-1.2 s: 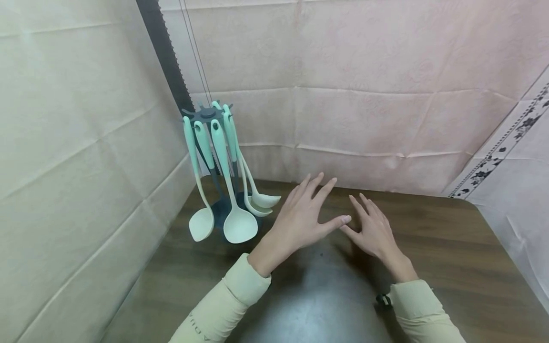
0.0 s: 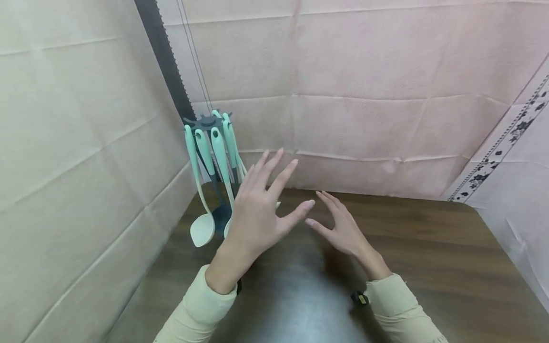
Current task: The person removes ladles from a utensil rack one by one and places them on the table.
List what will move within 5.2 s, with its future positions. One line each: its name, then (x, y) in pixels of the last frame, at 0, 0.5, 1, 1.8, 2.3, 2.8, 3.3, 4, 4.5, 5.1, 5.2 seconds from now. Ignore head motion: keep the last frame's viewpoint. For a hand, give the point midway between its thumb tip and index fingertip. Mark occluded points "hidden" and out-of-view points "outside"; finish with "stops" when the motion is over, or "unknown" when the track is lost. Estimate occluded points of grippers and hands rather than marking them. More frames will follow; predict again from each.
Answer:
left hand: (302, 183) (272, 163) (247, 157) (213, 130) (220, 124) stops
right hand: (311, 207) (301, 208) (291, 208) (275, 210) (273, 211) unknown

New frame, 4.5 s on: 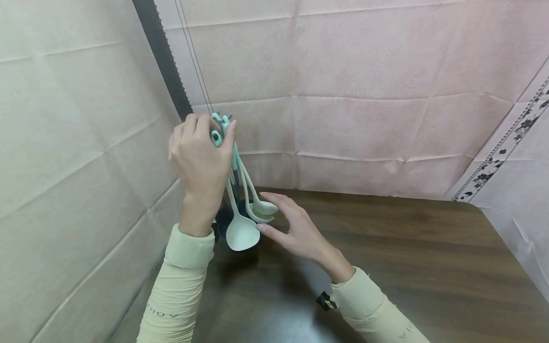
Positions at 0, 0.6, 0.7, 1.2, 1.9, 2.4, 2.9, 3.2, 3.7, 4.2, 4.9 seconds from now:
white ladle with mint-green handle: (231, 192) (231, 192) (231, 192) (230, 194) (233, 203) (237, 203) (240, 202) (240, 201) (242, 200) (240, 203) (247, 198)
right hand: (258, 210) (240, 209) (239, 209) (230, 205) (228, 205) (233, 204) (236, 204) (237, 203) (239, 201) (236, 204) (244, 199)

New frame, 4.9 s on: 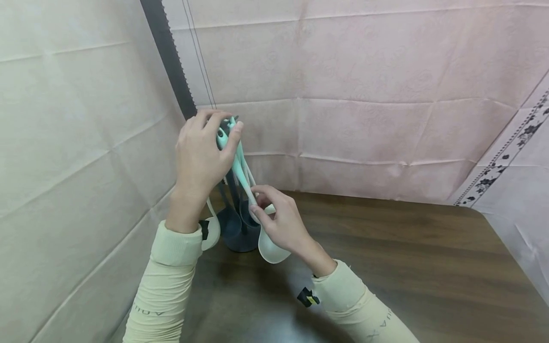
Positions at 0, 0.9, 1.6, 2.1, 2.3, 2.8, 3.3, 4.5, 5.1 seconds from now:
white ladle with mint-green handle: (251, 198) (260, 189) (282, 178) (293, 177) (297, 176) (304, 177) (309, 178) (332, 183) (345, 184)
left hand: (233, 121) (234, 123) (219, 122) (217, 123) (217, 123) (219, 122) (218, 122) stops
right hand: (248, 199) (260, 193) (280, 180) (289, 179) (293, 180) (301, 178) (305, 180) (327, 185) (341, 185)

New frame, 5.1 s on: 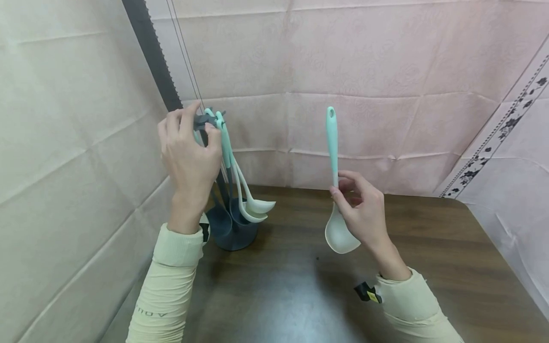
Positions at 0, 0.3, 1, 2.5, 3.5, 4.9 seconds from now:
white ladle with mint-green handle: (335, 180) (341, 180) (357, 186) (391, 197) (405, 209) (421, 227)
right hand: (331, 181) (336, 181) (352, 185) (387, 193) (401, 204) (416, 221)

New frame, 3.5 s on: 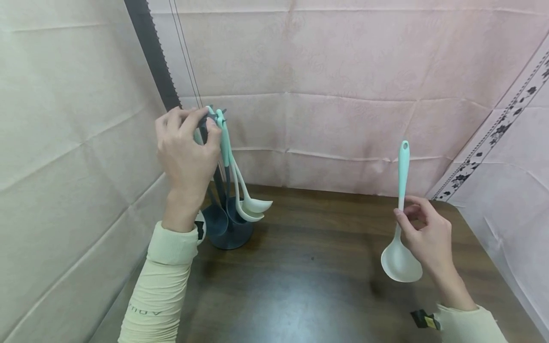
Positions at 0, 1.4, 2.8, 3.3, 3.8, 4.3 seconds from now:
white ladle with mint-green handle: (401, 211) (415, 228) (427, 249) (428, 258) (429, 266) (427, 269)
right hand: (397, 205) (410, 223) (422, 242) (424, 250) (424, 259) (422, 265)

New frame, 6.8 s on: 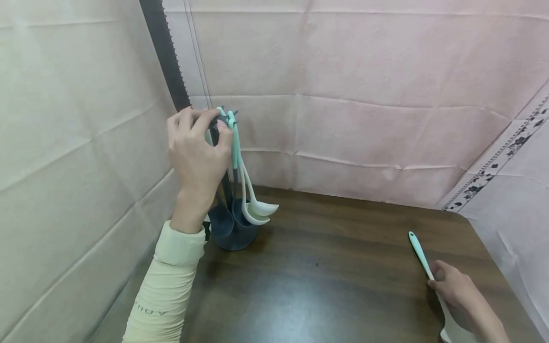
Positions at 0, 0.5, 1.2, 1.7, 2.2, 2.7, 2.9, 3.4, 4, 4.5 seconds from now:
right hand: (428, 282) (428, 281) (426, 276) (426, 270) (424, 259) (421, 255) (416, 254) (409, 249) (406, 246) unknown

